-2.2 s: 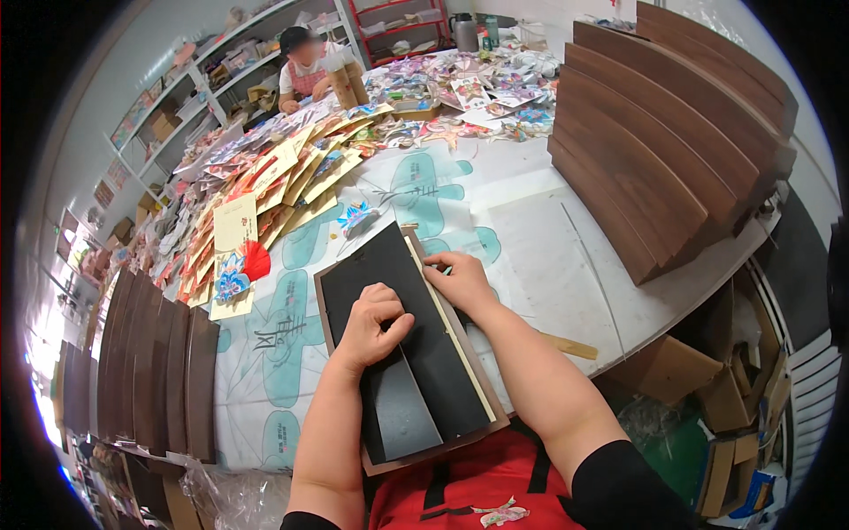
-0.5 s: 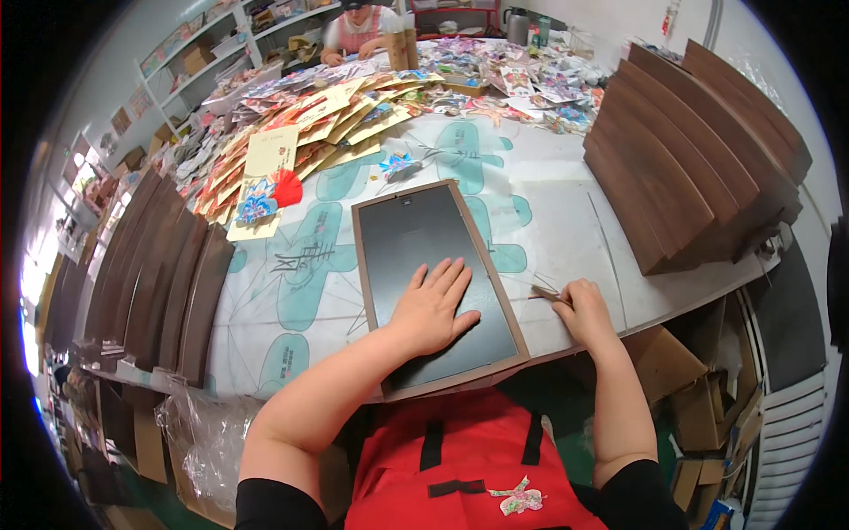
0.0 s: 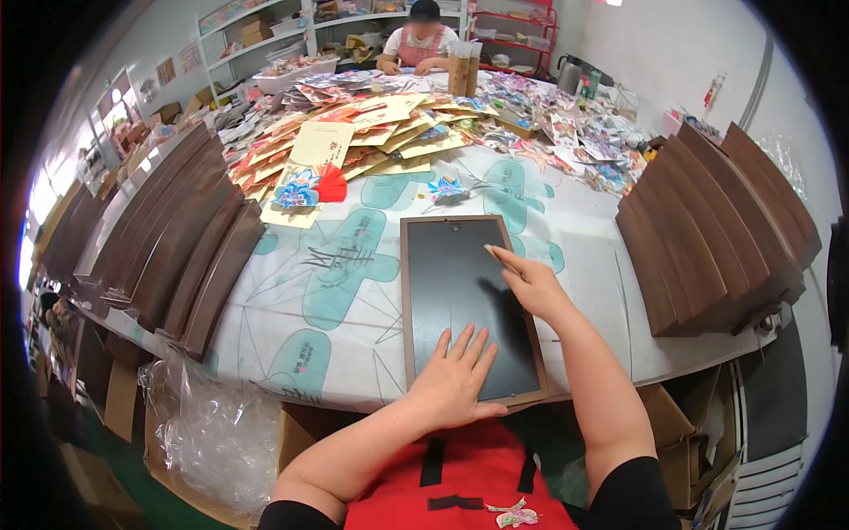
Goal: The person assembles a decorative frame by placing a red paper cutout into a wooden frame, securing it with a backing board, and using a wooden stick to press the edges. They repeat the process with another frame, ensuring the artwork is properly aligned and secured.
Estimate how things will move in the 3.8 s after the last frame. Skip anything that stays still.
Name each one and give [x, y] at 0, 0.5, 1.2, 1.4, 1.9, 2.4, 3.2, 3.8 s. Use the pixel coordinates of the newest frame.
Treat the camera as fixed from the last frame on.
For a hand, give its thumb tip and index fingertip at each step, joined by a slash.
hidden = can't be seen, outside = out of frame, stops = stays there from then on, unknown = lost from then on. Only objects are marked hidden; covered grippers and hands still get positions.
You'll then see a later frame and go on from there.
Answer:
flat wooden stick: [501, 260] [456, 227] [428, 250] [416, 256] [419, 273] [427, 357] [522, 264] [501, 259]
left hand: [500, 408]/[492, 343] [497, 413]/[496, 350] [499, 411]/[499, 349] [498, 407]/[497, 346] [488, 409]/[488, 369] [465, 410]/[473, 395] [468, 412]/[477, 391] [468, 414]/[481, 394]
right hand: [509, 270]/[498, 247] [462, 234]/[453, 221] [445, 261]/[427, 245] [436, 266]/[417, 252] [439, 288]/[421, 271] [456, 366]/[430, 354] [528, 268]/[522, 267] [506, 285]/[506, 256]

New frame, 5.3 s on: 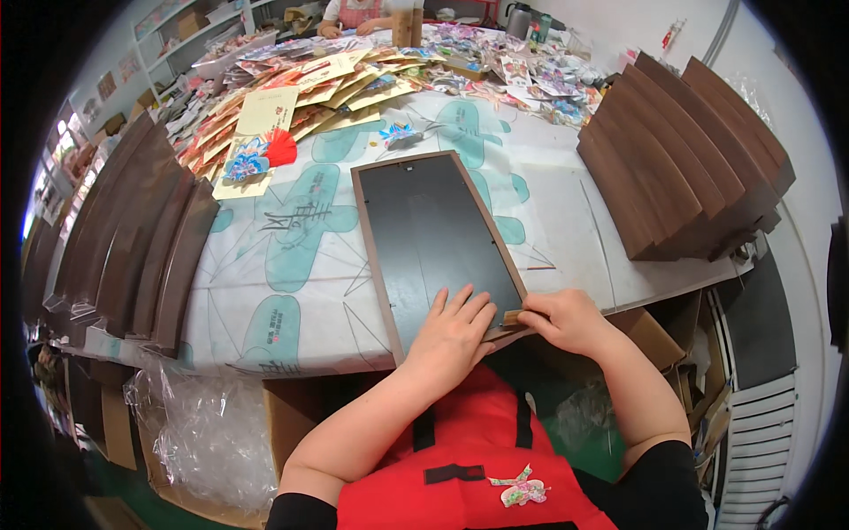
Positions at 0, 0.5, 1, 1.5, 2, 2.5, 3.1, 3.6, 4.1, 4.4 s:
brown wooden picture frame: [435, 252] [434, 251] [437, 249] [435, 254] [435, 251] [437, 252] [424, 299] [534, 219] [506, 230] [505, 238]
black backing board: [435, 252] [434, 251] [437, 249] [435, 254] [435, 251] [437, 252] [424, 299] hidden hidden hidden
flat wooden stick: [520, 318] [514, 320] [528, 267] [550, 247] stops
left hand: [488, 346]/[493, 307] [486, 348]/[493, 305] [465, 336]/[468, 288] [390, 303]/[370, 264] [391, 305]/[373, 262] [392, 306]/[369, 264] [392, 378]/[381, 356] [444, 375]/[449, 324] [377, 249]/[364, 222] [372, 209]/[305, 179]
right hand: [522, 316]/[530, 312] [514, 321]/[526, 322] [530, 269]/[534, 274] [502, 318]/[509, 253] [502, 310]/[509, 247] [493, 244]/[489, 222] [487, 356]/[484, 302] [576, 303]/[589, 268] [604, 344]/[589, 296] [588, 358]/[571, 302]

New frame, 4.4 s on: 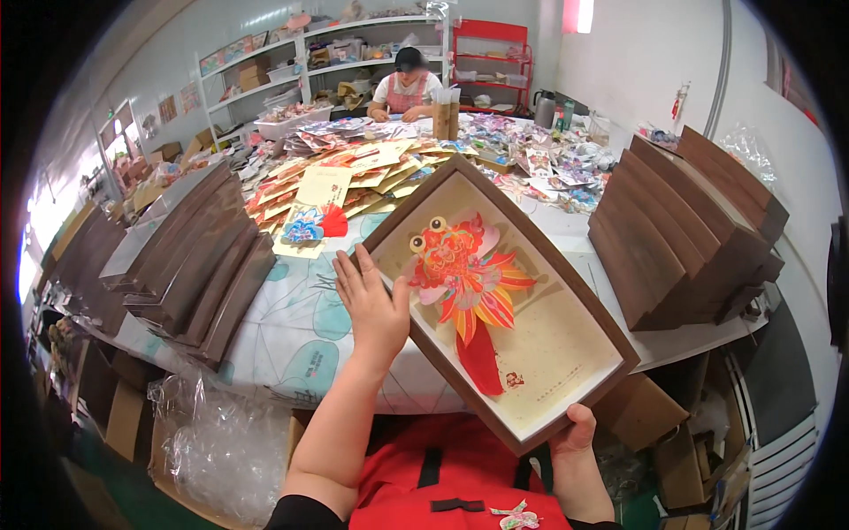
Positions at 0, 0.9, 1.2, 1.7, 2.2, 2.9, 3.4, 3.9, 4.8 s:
brown wooden picture frame: [497, 305] [478, 370] [476, 380] [473, 394] [453, 422] [450, 427] [450, 419] [448, 428] [453, 421]
left hand: [406, 281]/[358, 252] [376, 351]/[387, 337] [380, 357]/[385, 346] [379, 401]/[377, 365] [364, 421]/[356, 401] [358, 421]/[356, 411] [350, 416]/[343, 387] [339, 432]/[337, 398] [354, 438]/[355, 418]
right hand: [573, 407]/[564, 365] [593, 428]/[578, 390] [589, 429]/[577, 391] [598, 446]/[599, 399] [591, 430]/[589, 413] [583, 434]/[580, 418] [594, 436]/[584, 423] [585, 458]/[586, 453] [574, 457]/[578, 451]

